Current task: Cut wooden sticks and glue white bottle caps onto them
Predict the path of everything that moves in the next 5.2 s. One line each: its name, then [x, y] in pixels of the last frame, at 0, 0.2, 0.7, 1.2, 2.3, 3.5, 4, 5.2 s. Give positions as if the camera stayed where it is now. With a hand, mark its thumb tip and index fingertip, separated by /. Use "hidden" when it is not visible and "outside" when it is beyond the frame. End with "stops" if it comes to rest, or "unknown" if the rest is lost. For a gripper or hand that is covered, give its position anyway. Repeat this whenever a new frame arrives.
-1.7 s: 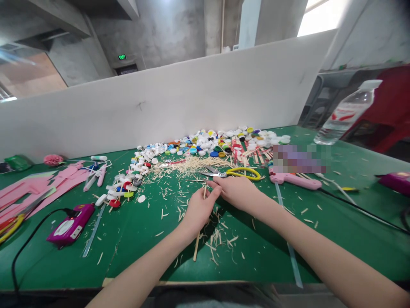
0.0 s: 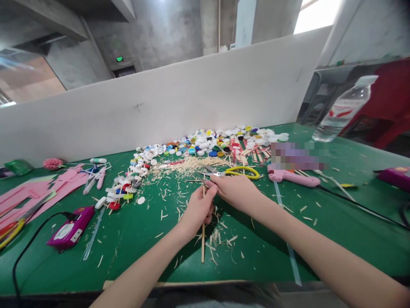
wooden stick: [204, 224] [203, 224] [202, 225] [201, 225] [200, 224] [199, 217] [199, 217] [196, 215]
red utility knife: [246, 190] [246, 189] [247, 193] hidden [245, 192] [228, 192] [229, 193] [235, 185]
left hand: [219, 183]/[210, 195] [218, 183]/[210, 196] [214, 180]/[210, 197] [214, 180]/[207, 197] [212, 183]/[206, 198] [210, 182]/[206, 189] [212, 181]/[207, 189] [205, 183]/[202, 181]
right hand: [210, 184]/[215, 185] [211, 184]/[213, 182] [211, 180]/[216, 179] [210, 180]/[212, 182] [210, 178]/[217, 179] [210, 168]/[215, 190] [209, 169]/[214, 191] [217, 160]/[219, 181]

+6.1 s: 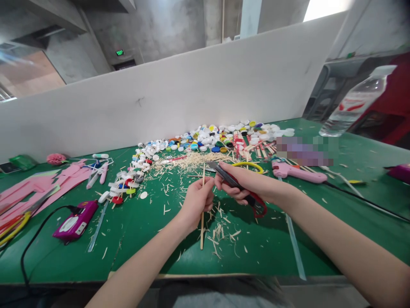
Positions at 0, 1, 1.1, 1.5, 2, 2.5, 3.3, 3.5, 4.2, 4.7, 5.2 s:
wooden stick: [203, 210] [196, 206] [196, 206] [185, 196] [187, 194] [188, 194] [191, 209] [191, 204] [193, 189] stops
red utility knife: [239, 187] [255, 162] [254, 163] [253, 165] [245, 183] [236, 202] stops
white bottle cap: hidden hidden hidden hidden hidden hidden hidden hidden hidden [177, 144] [188, 170]
left hand: [218, 178]/[215, 188] [206, 175]/[206, 173] [204, 172]/[207, 176] [201, 169]/[196, 179] [197, 168]/[196, 173] [196, 169]/[195, 174] [218, 183]/[220, 193] [211, 181]/[211, 185] [181, 150]/[181, 149] [180, 143]/[182, 146] [190, 161]/[191, 166]
right hand: [218, 163]/[219, 188] [249, 133]/[240, 153] [248, 134]/[238, 154] [244, 137]/[237, 156] [226, 155]/[225, 171] [220, 173]/[227, 185] [219, 179]/[222, 183] [220, 179]/[223, 184] [220, 174]/[229, 183] [219, 175]/[226, 183] [219, 177]/[220, 179]

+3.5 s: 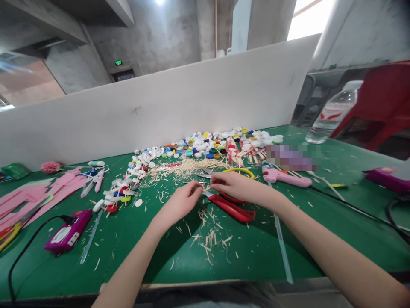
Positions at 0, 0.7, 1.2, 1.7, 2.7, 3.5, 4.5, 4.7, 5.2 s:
wooden stick: [185, 211] [187, 195] [187, 195] [187, 195] [187, 195] hidden hidden hidden hidden
white bottle cap: hidden hidden [171, 151] [181, 177] [180, 177] [193, 193] [198, 203] [198, 203] [195, 201]
left hand: [203, 187]/[203, 191] [175, 156]/[176, 156] [174, 150]/[176, 153] [183, 168]/[183, 173] [183, 176]/[185, 173] [197, 199]/[199, 191] [201, 211]/[201, 202] [201, 210]/[201, 202] [198, 208]/[199, 199]
right hand: [211, 186]/[214, 190] [211, 180]/[220, 189] [210, 182]/[218, 189] [210, 183]/[212, 185] [200, 185]/[197, 182] [203, 186]/[203, 188] [205, 188]/[206, 187] [208, 187]/[207, 189] [211, 165]/[208, 166]

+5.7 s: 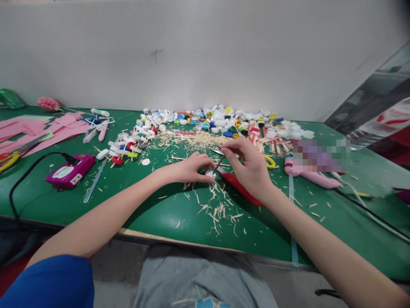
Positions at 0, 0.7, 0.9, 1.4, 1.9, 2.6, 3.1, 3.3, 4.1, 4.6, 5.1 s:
wooden stick: [208, 162] [208, 162] [208, 162] [208, 162] [208, 162] [208, 162] [208, 162] [208, 162] [208, 162] [208, 162] [198, 157]
white bottle cap: [210, 175] [210, 174] [210, 174] [210, 174] [210, 174] [210, 175] [211, 175] [209, 171] [203, 155] [178, 141] [178, 142]
thin metal awl: [219, 163] [216, 162] [217, 161] [212, 163] [210, 163] [212, 165] hidden hidden hidden hidden hidden
left hand: [216, 181]/[215, 173] [218, 165]/[218, 168] [219, 166]/[218, 169] [217, 166]/[218, 169] [215, 166]/[215, 169] [213, 166]/[211, 173] [215, 168]/[214, 173] [217, 165]/[216, 167] [212, 144]/[202, 156] [181, 120]/[183, 136] [179, 118]/[182, 139]
right hand: [226, 150]/[223, 151] [223, 152]/[219, 153] [223, 151]/[220, 154] [188, 118]/[196, 139] [180, 133]/[197, 153] [180, 135]/[193, 155] [187, 134]/[198, 155] [206, 131]/[214, 151] [228, 160]/[227, 165] [224, 151]/[225, 154] [197, 160]/[197, 160]

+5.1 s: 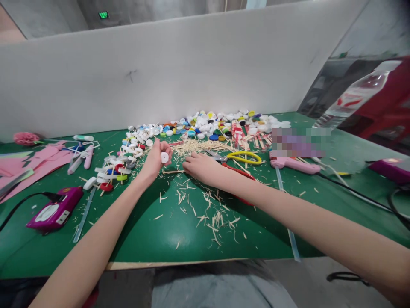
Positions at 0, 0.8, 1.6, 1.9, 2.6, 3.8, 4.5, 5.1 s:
wooden stick: [183, 172] [211, 177] [204, 183] [189, 189] hidden [226, 175] [221, 178] [221, 153]
white bottle cap: [164, 157] [169, 164] [171, 162] [166, 154] [195, 146] [200, 146] [200, 145] [177, 135]
left hand: [159, 135]/[167, 154] [167, 146]/[172, 159] [170, 143]/[175, 158] [176, 144]/[174, 154] [209, 143]/[205, 133] [216, 142]/[212, 154] [213, 142]/[211, 155] [187, 127]/[188, 142]
right hand: [186, 170]/[187, 171] [204, 170]/[198, 174] [196, 183]/[191, 177] [199, 183]/[185, 179] [202, 181]/[202, 182] [200, 175]/[200, 177] [199, 170]/[192, 167] [210, 163]/[210, 163]

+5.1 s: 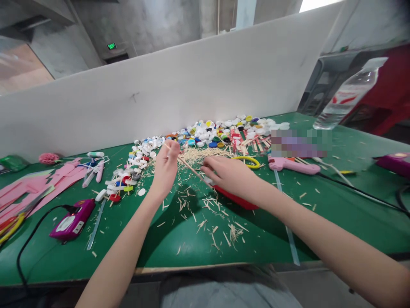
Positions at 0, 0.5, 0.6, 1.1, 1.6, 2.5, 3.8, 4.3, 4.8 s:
wooden stick: [187, 165] [181, 169] [174, 173] [179, 154] [178, 146] [181, 138] [197, 141] [199, 137] [195, 140]
scissors with yellow and red handles: [232, 162] [228, 165] [228, 164] [227, 162] [222, 164] [211, 167] [211, 170] [210, 169] [211, 166]
white bottle cap: [171, 149] [162, 151] [159, 153] [158, 156] [162, 160] [171, 160] [185, 164] [188, 166] hidden
left hand: [178, 142]/[182, 154] [156, 144]/[164, 147] [154, 145]/[161, 149] [154, 148]/[159, 156] [157, 150]/[163, 161] [166, 154]/[172, 161] [182, 156]/[186, 164] [188, 160]/[187, 165] [169, 156]/[176, 157]
right hand: [205, 170]/[207, 170] [227, 174]/[234, 165] [229, 175]/[235, 168] [228, 172]/[233, 163] [220, 167]/[229, 169] [209, 183]/[212, 167] [203, 175]/[215, 175] [203, 177]/[213, 174] [209, 174]/[217, 168]

